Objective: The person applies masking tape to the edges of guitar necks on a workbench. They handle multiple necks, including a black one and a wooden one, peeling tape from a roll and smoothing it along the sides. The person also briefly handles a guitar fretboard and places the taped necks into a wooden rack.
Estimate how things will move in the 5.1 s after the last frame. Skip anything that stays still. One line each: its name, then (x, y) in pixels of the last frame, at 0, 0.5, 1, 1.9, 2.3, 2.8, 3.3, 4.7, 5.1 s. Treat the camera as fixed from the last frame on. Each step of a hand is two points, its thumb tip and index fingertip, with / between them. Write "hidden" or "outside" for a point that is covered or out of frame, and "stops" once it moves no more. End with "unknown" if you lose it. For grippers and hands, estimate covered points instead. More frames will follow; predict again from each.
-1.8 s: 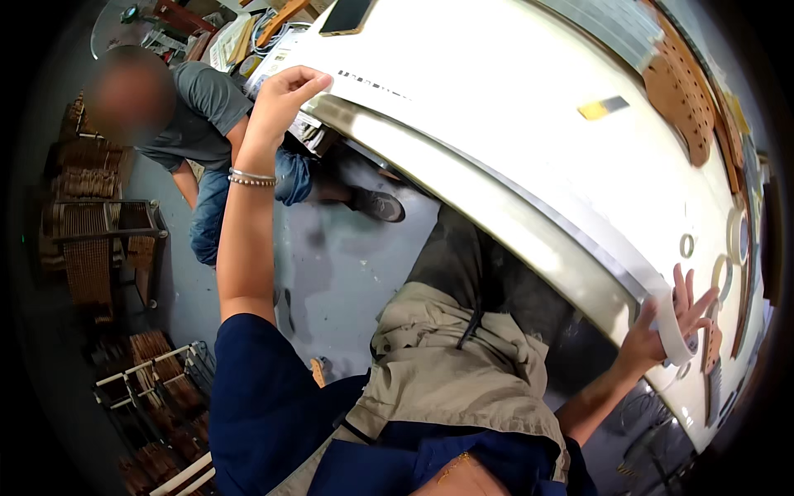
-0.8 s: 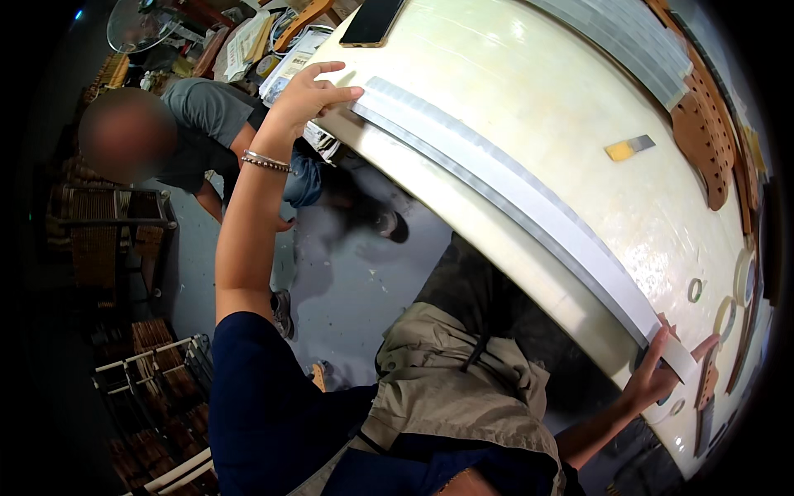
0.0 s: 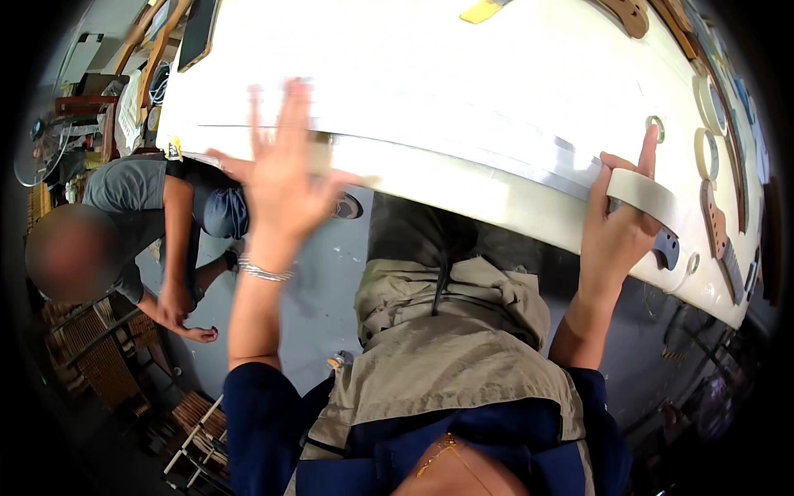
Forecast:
black guitar neck with taped fretboard: (453, 130) (453, 130) (453, 130) (453, 130) (461, 130) (485, 106) (418, 144) (485, 49) (420, 78)
wide masking tape roll: (643, 202) (638, 194) (636, 188) (666, 53) (676, 63) stops
blade with yellow taped handle: (484, 9) outside (466, 166) outside (318, 12) stops
left hand: (359, 173)/(308, 84) (470, 1)/outside (471, 160)/(453, 108) outside (523, 150)/(548, 82) (250, 183)/(284, 152) (227, 237)/(250, 203) unknown
right hand: (612, 167)/(648, 126) (600, 162)/(621, 125) (600, 157)/(612, 128) (672, 59)/(682, 43) (607, 244)/(643, 175) (643, 227)/(676, 202) (548, 335)/(563, 290) (546, 308)/(539, 280) (536, 306)/(543, 271)

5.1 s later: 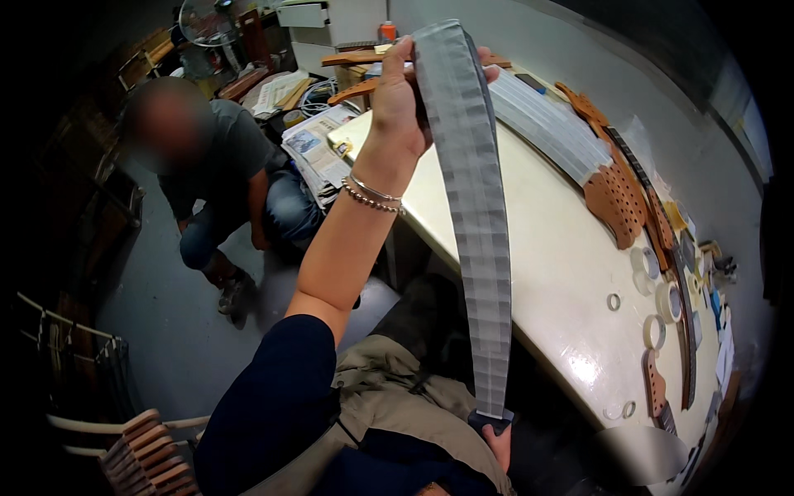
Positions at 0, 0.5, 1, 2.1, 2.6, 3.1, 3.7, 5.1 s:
black guitar neck with taped fretboard: (484, 242) (479, 238) (491, 213) (492, 232) (504, 337) (533, 317) (547, 310) (560, 313)
small thin tape roll: (613, 301) (613, 301) (613, 301) (613, 301) (613, 301) (613, 301) (635, 313) (631, 353)
left hand: (409, 40)/(470, 42) (386, 53)/(440, 46) (454, 275)/(502, 266) (480, 299)/(494, 285) (534, 312)/(559, 307) (563, 289)/(569, 294) (574, 315)/(572, 273) (589, 295)/(581, 242)
right hand: (483, 424)/(495, 411) (478, 427)/(500, 415) (478, 388)/(485, 382) (576, 409)/(621, 399) (454, 363)/(472, 352) (462, 382)/(473, 383) (635, 323)/(630, 314) (599, 322)/(656, 333)

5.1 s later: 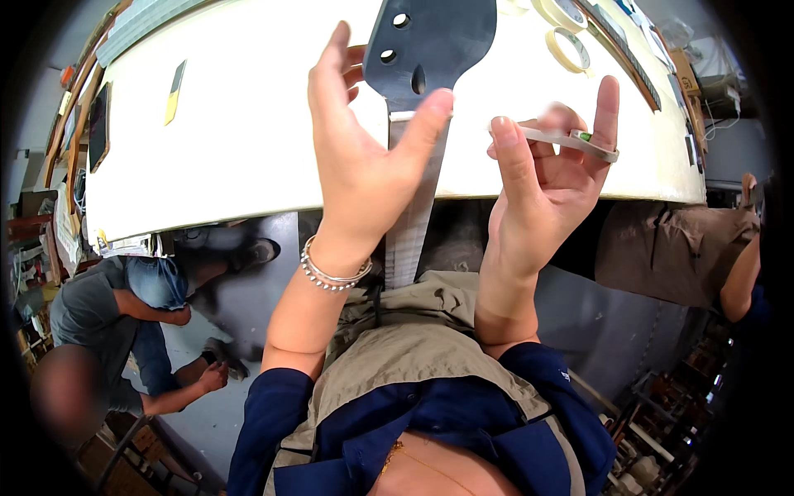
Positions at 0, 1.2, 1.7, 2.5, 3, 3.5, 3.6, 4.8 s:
black guitar neck with taped fretboard: (418, 155) (414, 142) stops
blade with yellow taped handle: (175, 92) (175, 92) (175, 92) (175, 92) (175, 92) (179, 83) (171, 87) (423, 174)
small thin tape roll: (588, 146) (522, 60) (526, 58) (536, 88) (517, 95) (514, 107) (520, 105) (570, 119)
left hand: (438, 99)/(353, 34) (382, 115)/(371, 48) (395, 106)/(376, 54) (387, 109)/(368, 60) (434, 94)/(384, 39) (175, 89)/(165, 88) (178, 84)/(170, 74) (424, 133)/(412, 148)
right hand: (493, 130)/(605, 86) (435, 109)/(539, 35) (433, 107)/(538, 32) (485, 106)/(542, 67) (467, 104)/(513, 66) (463, 104)/(499, 65) (471, 102)/(501, 64) (500, 141)/(489, 90)

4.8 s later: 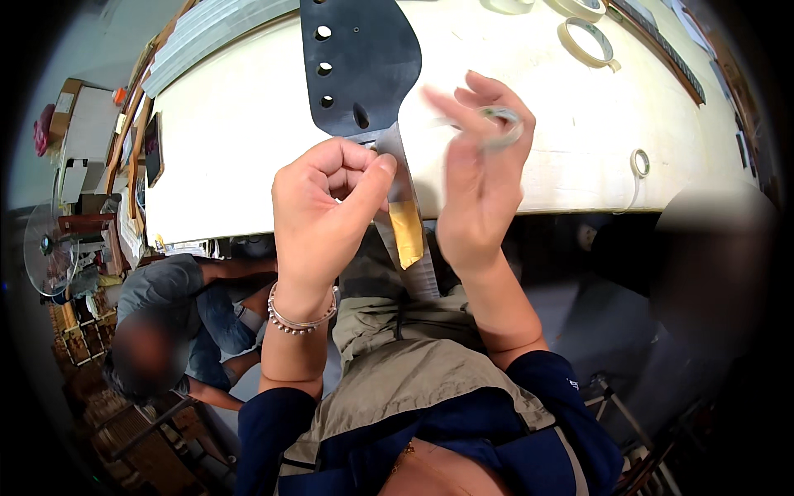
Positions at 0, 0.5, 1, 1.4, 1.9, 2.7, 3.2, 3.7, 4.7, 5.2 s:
blade with yellow taped handle: (399, 198) (269, 129) (279, 127) (279, 127) (279, 127) (279, 127) (279, 127) (279, 127) (252, 134) (383, 197)
small thin tape roll: (499, 128) (497, 61) stops
medium-width beige masking tape roll: (586, 43) (586, 43) (579, 70) (513, 211) (519, 162) (534, 122) (538, 127) (529, 124) (501, 126) (502, 123)
left hand: (388, 161)/(382, 175) (242, 109)/(251, 104) (401, 121)/(288, 77) (411, 214)/(384, 201) (374, 192)/(363, 191) (367, 155)/(359, 166) (358, 152)/(340, 153) (356, 145)/(331, 103) (254, 122)/(246, 111) (370, 162)/(363, 171)
right hand: (441, 164)/(431, 110) (497, 68)/(508, 50) (615, 76)/(594, 47) (458, 208)/(491, 191) (485, 152)/(509, 83) (475, 99)/(506, 37) (478, 107)/(521, 47) (470, 114)/(512, 54) (438, 117)/(467, 59) (436, 111)/(462, 58)

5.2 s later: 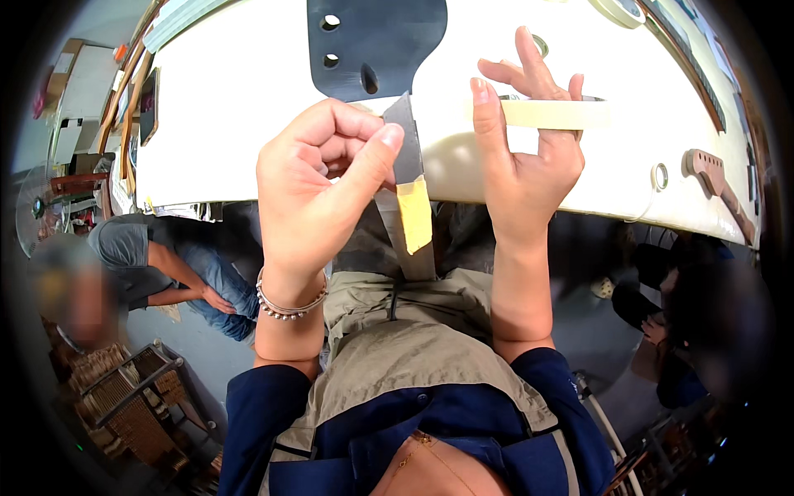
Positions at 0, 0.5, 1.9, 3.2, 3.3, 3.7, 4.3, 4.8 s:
black guitar neck with taped fretboard: (387, 130) (387, 130) (397, 144) (280, 231) (284, 273) (426, 134) (406, 143) (412, 146)
blade with yellow taped handle: (409, 176) (410, 178) (283, 56) stops
medium-width beige masking tape roll: (552, 114) (557, 115) (624, 52) stops
small thin white tape roll: (659, 176) (659, 176) (659, 176) (659, 176) (659, 176) (659, 176) (665, 186) (624, 229)
left hand: (396, 134)/(385, 142) (395, 129)/(384, 138) (381, 129)/(359, 67) (302, 298)/(309, 349) (263, 301)/(253, 357) (233, 179)/(216, 131) (243, 164)/(234, 138) (274, 170)/(258, 146)
right hand: (477, 87)/(516, 36) (476, 88)/(520, 35) (404, 111)/(427, 73) (324, 258)/(255, 181) (282, 276)/(225, 237) (246, 180)/(257, 172) (661, 172)/(666, 173) (657, 249)/(641, 223)

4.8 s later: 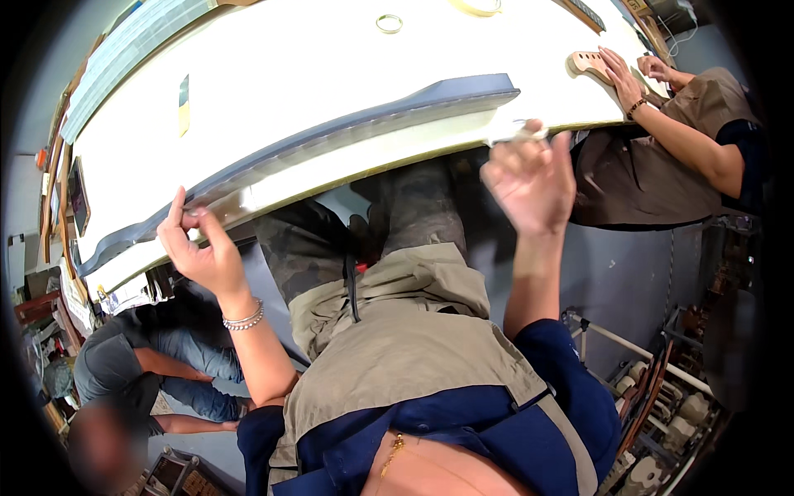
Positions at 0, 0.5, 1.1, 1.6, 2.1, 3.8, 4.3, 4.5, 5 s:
black guitar neck with taped fretboard: (310, 145) (254, 167) (226, 184) stops
small thin white tape roll: (521, 131) (327, 158) (316, 156) (527, 118) (553, 109) (556, 103) (550, 104) (548, 105) (541, 102)
left hand: (200, 206)/(182, 187) (230, 190)/(209, 177) (247, 214)/(244, 211) (179, 243)/(176, 245) (144, 246)/(149, 241) (163, 267)/(158, 238) (181, 247)/(179, 222) (204, 237)/(211, 211) (281, 191)/(300, 168)
right hand: (562, 134)/(536, 121) (307, 207)/(303, 128) (257, 199)/(294, 126) (510, 120)/(534, 86) (548, 103)/(563, 86) (534, 101)/(563, 86) (528, 102)/(561, 84) (522, 103)/(558, 85) (509, 101)/(553, 81)

